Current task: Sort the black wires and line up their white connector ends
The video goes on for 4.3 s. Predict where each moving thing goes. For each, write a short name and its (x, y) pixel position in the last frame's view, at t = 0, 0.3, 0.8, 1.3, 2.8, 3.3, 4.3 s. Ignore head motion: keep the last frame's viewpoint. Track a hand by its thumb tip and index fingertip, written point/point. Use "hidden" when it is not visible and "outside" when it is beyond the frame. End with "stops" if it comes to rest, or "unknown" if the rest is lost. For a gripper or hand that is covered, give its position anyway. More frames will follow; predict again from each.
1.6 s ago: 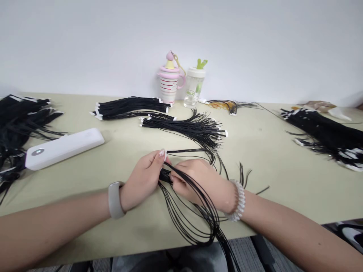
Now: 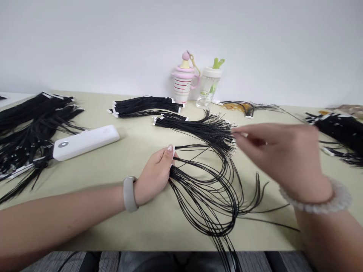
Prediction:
looped black wire bundle with white connector: (204, 193) (204, 193) (203, 196) (203, 197) (205, 206) (205, 206) (204, 199)
left hand: (175, 147)/(177, 161) (175, 148)/(178, 161) (175, 149)/(179, 163) (176, 150)/(179, 165) (184, 159)/(179, 176) (184, 157)/(180, 175) (183, 154)/(179, 170)

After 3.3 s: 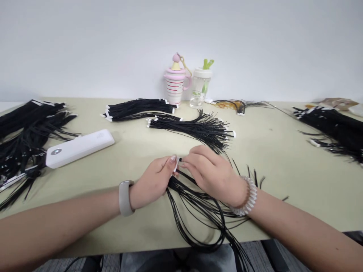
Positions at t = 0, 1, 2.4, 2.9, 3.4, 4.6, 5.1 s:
looped black wire bundle with white connector: (199, 202) (199, 197) (203, 200) (203, 201) (203, 200) (202, 203) (200, 193)
left hand: (177, 158)/(175, 175) (176, 154)/(173, 170) (171, 155)/(172, 171) (172, 156)/(173, 172) (174, 156)/(173, 172) (176, 156)/(174, 173) (172, 156)/(174, 167)
right hand: (187, 167)/(182, 164) (192, 155)/(192, 146) (186, 180)/(198, 188) (182, 179)/(197, 187) (181, 179)/(189, 187) (187, 184)/(195, 191) (255, 108)/(249, 99)

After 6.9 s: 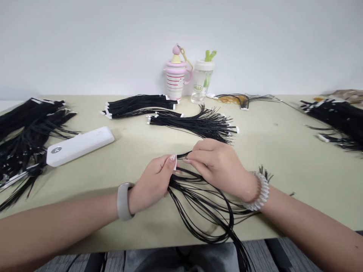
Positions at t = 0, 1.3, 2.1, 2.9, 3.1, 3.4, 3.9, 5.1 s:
left hand: (177, 157)/(177, 173) (173, 153)/(177, 166) (172, 152)/(176, 165) (171, 153)/(176, 165) (170, 152)/(175, 166) (171, 153)/(176, 166) (172, 152)/(176, 165) (175, 153)/(178, 166)
right hand: (189, 161)/(191, 167) (184, 178)/(188, 184) (222, 125)/(224, 100) (198, 156)/(201, 163) (197, 157)/(199, 162) (197, 159)/(199, 165) (197, 153)/(201, 161) (198, 154)/(201, 164)

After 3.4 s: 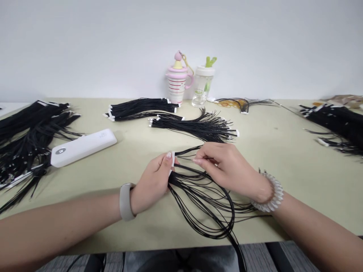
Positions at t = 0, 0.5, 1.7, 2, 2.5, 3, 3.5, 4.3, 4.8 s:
right hand: (198, 160)/(201, 166) (199, 155)/(202, 163) (199, 156)/(202, 166) (189, 162)/(191, 166) (195, 154)/(200, 148) (200, 153)/(210, 146) (200, 178)/(217, 185) (189, 180)/(202, 191) (208, 163)/(214, 171)

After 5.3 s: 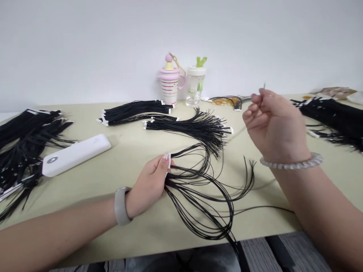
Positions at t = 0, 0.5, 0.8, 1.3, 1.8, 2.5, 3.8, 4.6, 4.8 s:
looped black wire bundle with white connector: (200, 193) (198, 197) (199, 197) (197, 197) (197, 197) (197, 200) (197, 185) (199, 201) (199, 203)
left hand: (171, 155)/(174, 169) (171, 157)/(173, 169) (171, 157)/(174, 169) (171, 156)/(174, 170) (170, 156)/(173, 170) (171, 158)/(171, 173) (165, 150)/(169, 162) (169, 155)/(173, 166) (169, 155)/(173, 168)
right hand: (257, 98)/(254, 92) (189, 160)/(190, 165) (191, 160)/(193, 165) (192, 161)/(193, 165) (193, 162)/(196, 167) (188, 166)/(190, 168) (192, 166)/(206, 151) (177, 180)/(189, 189) (176, 180)/(188, 187)

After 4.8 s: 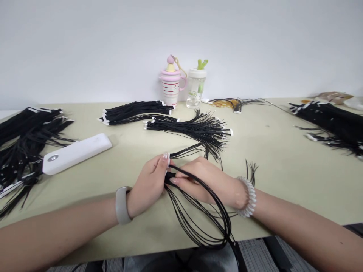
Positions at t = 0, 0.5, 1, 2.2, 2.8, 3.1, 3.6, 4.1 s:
looped black wire bundle with white connector: (199, 202) (200, 194) (200, 193) (195, 203) (195, 206) (196, 203) (194, 186) (198, 198)
left hand: (170, 155)/(174, 168) (171, 155)/(173, 169) (171, 155)/(173, 168) (173, 159)/(173, 175) (174, 160)/(173, 176) (173, 159)/(172, 175) (164, 152)/(169, 162) (166, 155)/(170, 166)
right hand: (176, 180)/(187, 187) (204, 160)/(209, 168) (225, 120)/(226, 104) (183, 167)/(188, 172) (182, 170)/(188, 174) (182, 166)/(188, 168) (213, 173)/(230, 181) (190, 182)/(203, 190)

